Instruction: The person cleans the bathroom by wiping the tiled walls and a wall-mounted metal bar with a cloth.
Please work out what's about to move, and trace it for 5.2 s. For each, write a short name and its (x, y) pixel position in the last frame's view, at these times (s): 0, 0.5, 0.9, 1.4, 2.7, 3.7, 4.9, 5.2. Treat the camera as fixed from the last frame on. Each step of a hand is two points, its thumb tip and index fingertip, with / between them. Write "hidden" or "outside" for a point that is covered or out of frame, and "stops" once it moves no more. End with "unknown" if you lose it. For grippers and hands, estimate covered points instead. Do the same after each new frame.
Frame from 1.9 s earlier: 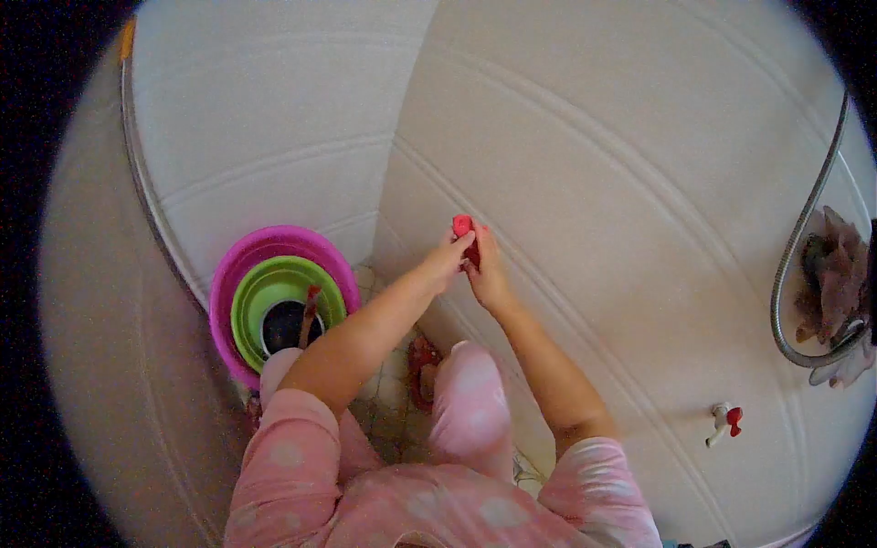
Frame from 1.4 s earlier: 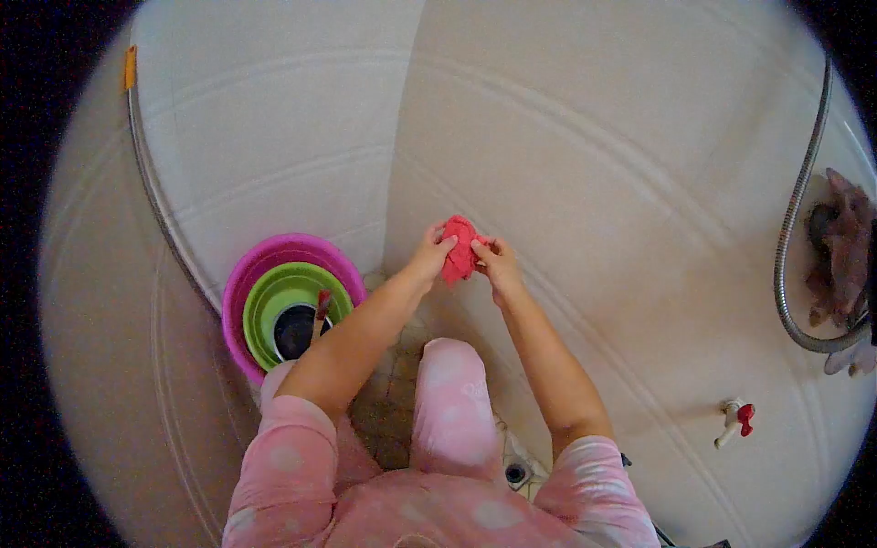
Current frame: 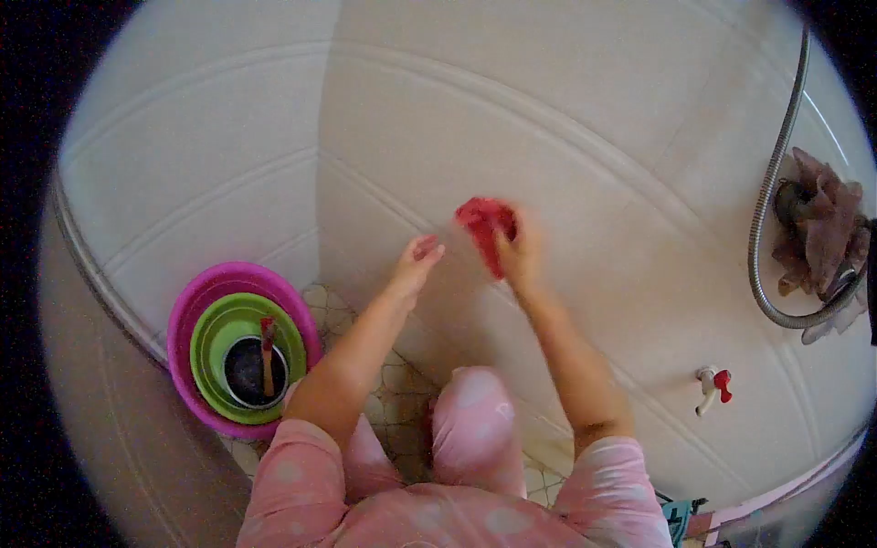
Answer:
red cleaning cloth: (488, 229) (479, 208) (476, 235) (483, 244) (426, 245) (432, 241) (477, 283) (449, 256)
left hand: (441, 250)/(435, 239) (430, 261)/(426, 253) (429, 271)/(426, 265) (428, 269)/(423, 264) (402, 269)/(400, 264) (404, 286)/(402, 281) (421, 273)/(412, 268) (414, 268)/(409, 263)
right hand: (491, 228)/(498, 209) (483, 240)/(468, 215) (482, 258)/(473, 237) (491, 270)/(476, 251) (434, 269)/(419, 250) (433, 269)/(420, 241) (484, 309)/(466, 286) (453, 282)/(439, 259)

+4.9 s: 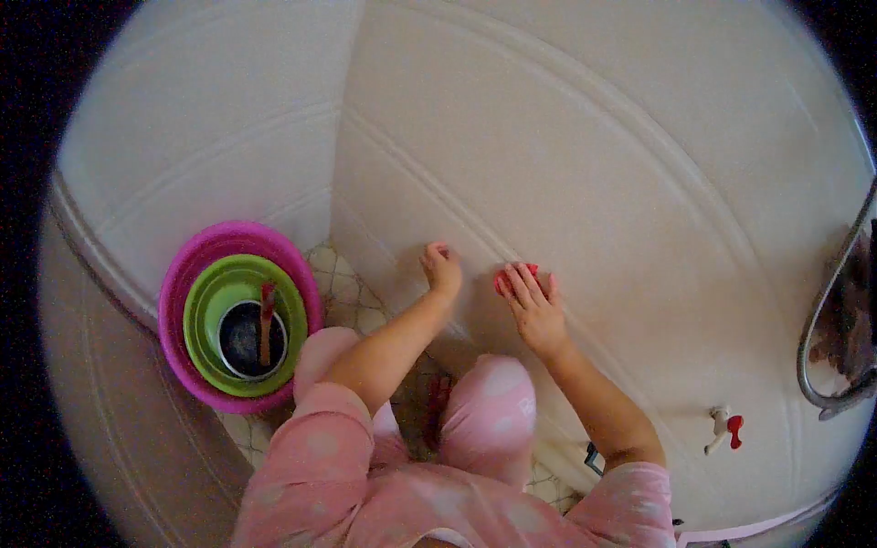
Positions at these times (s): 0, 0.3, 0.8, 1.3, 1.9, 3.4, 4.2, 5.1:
red cleaning cloth: (517, 278) (489, 241) (466, 230) (414, 162) (411, 234) (472, 302) (500, 330) (424, 279)
left hand: (450, 251)/(441, 244) (443, 244)/(438, 238) (437, 245)/(431, 233) (418, 256)/(412, 241) (412, 289)/(406, 278) (421, 298)/(419, 283) (431, 299)/(420, 270) (407, 309)/(396, 294)
right hand: (519, 308)/(504, 280) (489, 271)/(477, 243) (467, 259)/(457, 231) (416, 184)/(403, 162) (416, 251)/(404, 237) (476, 319)/(461, 299) (512, 349)/(490, 331) (426, 298)/(415, 281)

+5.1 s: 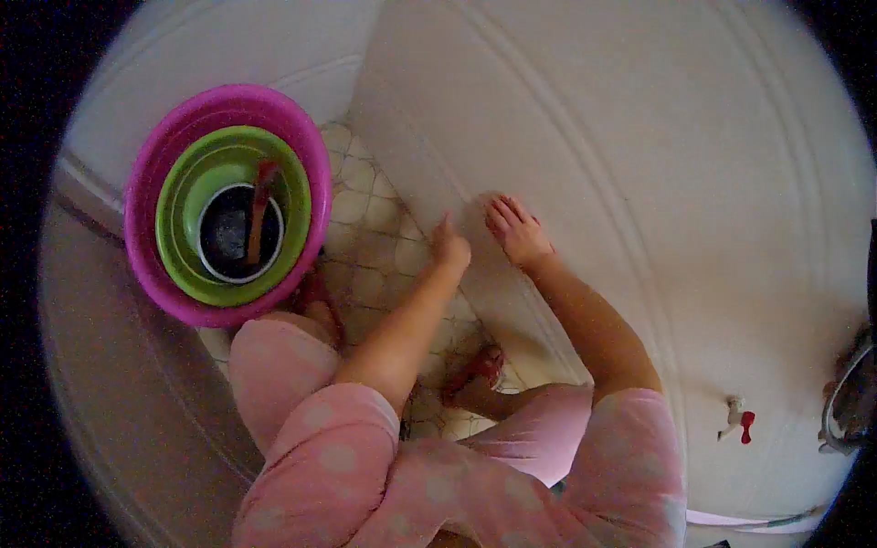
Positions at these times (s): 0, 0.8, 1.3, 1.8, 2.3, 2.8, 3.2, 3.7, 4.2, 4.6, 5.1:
red cleaning cloth: (499, 214) (499, 260) (495, 197) (538, 289) (497, 290) (528, 238) (518, 298) (616, 278) (547, 289) (694, 233) (595, 287)
left hand: (460, 234)/(450, 214) (448, 241)/(440, 222) (444, 248)/(438, 229) (482, 260)/(476, 239) (498, 265)/(489, 254) (528, 249)/(531, 231) (511, 303)/(522, 293) (600, 287)/(620, 281) (541, 289)/(552, 281) (688, 239)/(707, 219) (581, 293)/(603, 287)
right hand: (497, 235)/(488, 213) (497, 279)/(487, 260) (495, 217)/(484, 196) (539, 309)/(530, 289) (507, 297)/(519, 271) (587, 315)/(583, 304) (589, 319)/(585, 309) (598, 323)/(596, 318) (611, 324)/(608, 321) (615, 331)/(614, 328) (616, 335)/(612, 333)

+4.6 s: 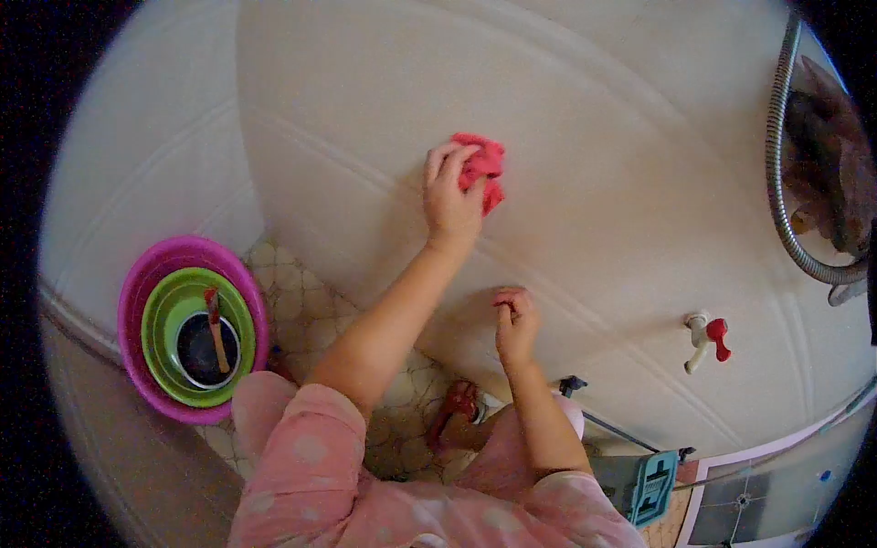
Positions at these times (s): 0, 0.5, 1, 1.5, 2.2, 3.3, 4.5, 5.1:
red cleaning cloth: (478, 169) (469, 271) (401, 224) (373, 202) (388, 297) (425, 307) (346, 243) (296, 203)
left hand: (482, 177)/(476, 150) (460, 281)/(472, 267) (407, 231)/(394, 213) (391, 209)/(372, 186) (405, 298)/(405, 299) (444, 308)/(433, 302) (326, 284)/(329, 284) (315, 298)/(319, 298)
right hand: (506, 305)/(500, 302) (506, 308)/(499, 306) (464, 289)/(454, 285) (411, 249)/(401, 243) (421, 266)/(412, 260) (453, 284)/(444, 281) (357, 262)/(350, 243) (304, 216)/(297, 203)

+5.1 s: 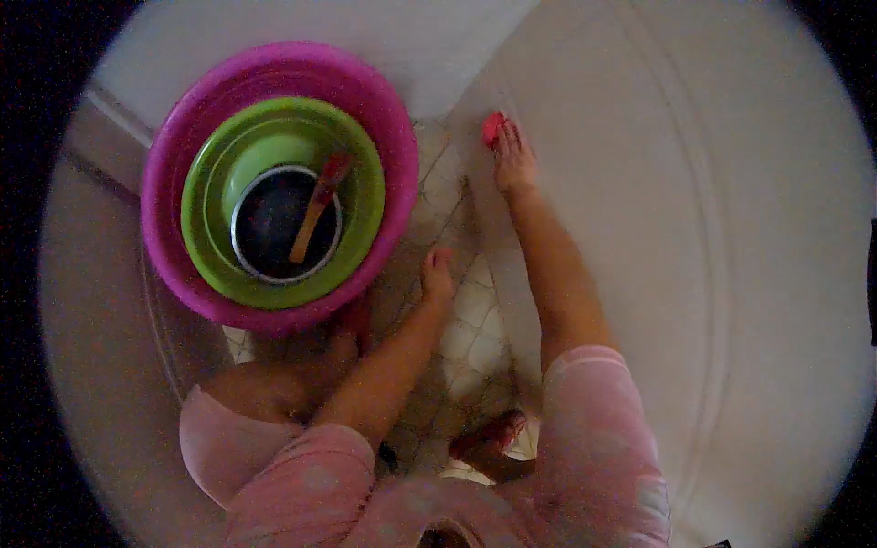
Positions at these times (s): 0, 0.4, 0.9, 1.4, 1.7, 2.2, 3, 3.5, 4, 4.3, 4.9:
red cleaning cloth: (496, 132) (499, 200) (515, 343) (516, 213) (519, 215) (530, 376) (534, 324) (537, 318) (500, 241) (498, 305) (495, 272)
left hand: (446, 256)/(450, 255) (458, 252)/(460, 259) (466, 274)/(474, 280) (464, 267)/(472, 274) (478, 267)/(485, 274) (472, 281)/(479, 288) (483, 278)/(493, 283) (470, 297)/(481, 304) (450, 278)/(462, 285) stops
right hand: (496, 154)/(496, 132) (504, 222)/(502, 201) (503, 335)/(507, 326) (509, 212)/(511, 195) (518, 230)/(522, 209) (532, 384)/(530, 375) (535, 345)/(537, 322) (545, 333)/(541, 317) (502, 261)/(501, 241) (501, 313)/(500, 297) (493, 283)/(494, 273)

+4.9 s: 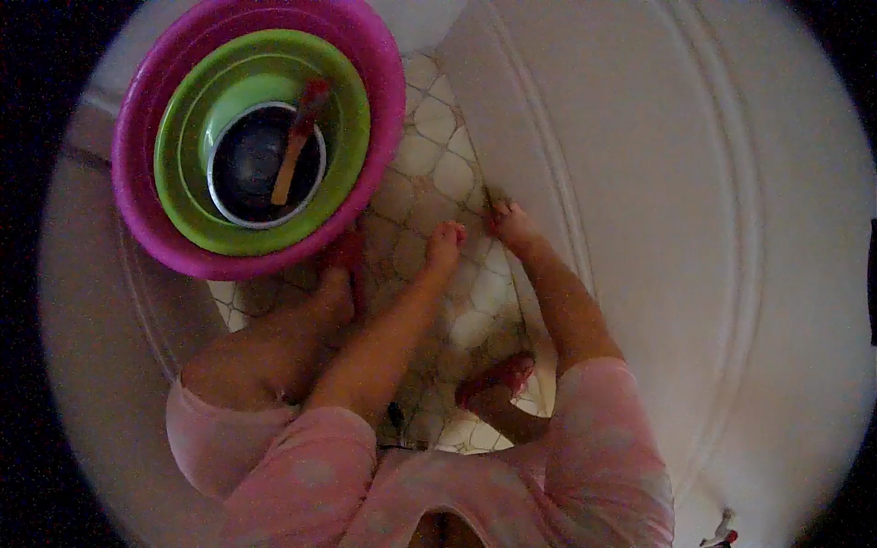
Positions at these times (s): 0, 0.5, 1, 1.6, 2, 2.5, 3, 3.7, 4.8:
red cleaning cloth: (496, 216) (489, 188) (502, 248) (500, 221) (521, 305) (518, 143) (483, 72) (481, 178) (501, 184)
left hand: (449, 221)/(460, 228) (445, 210)/(456, 217) (452, 219)/(462, 229) (463, 218)/(468, 230) (464, 231)/(474, 238) (468, 199)/(478, 207) (461, 207)/(470, 211) (450, 206)/(460, 214) (455, 223)/(467, 239)
right hand: (494, 227)/(495, 218) (486, 209)/(481, 188) (497, 259)/(499, 237) (498, 239)/(495, 226) (527, 319)/(522, 306) (523, 159)/(521, 138) (481, 99)/(481, 77) (479, 182)/(477, 172) (499, 190)/(498, 182)

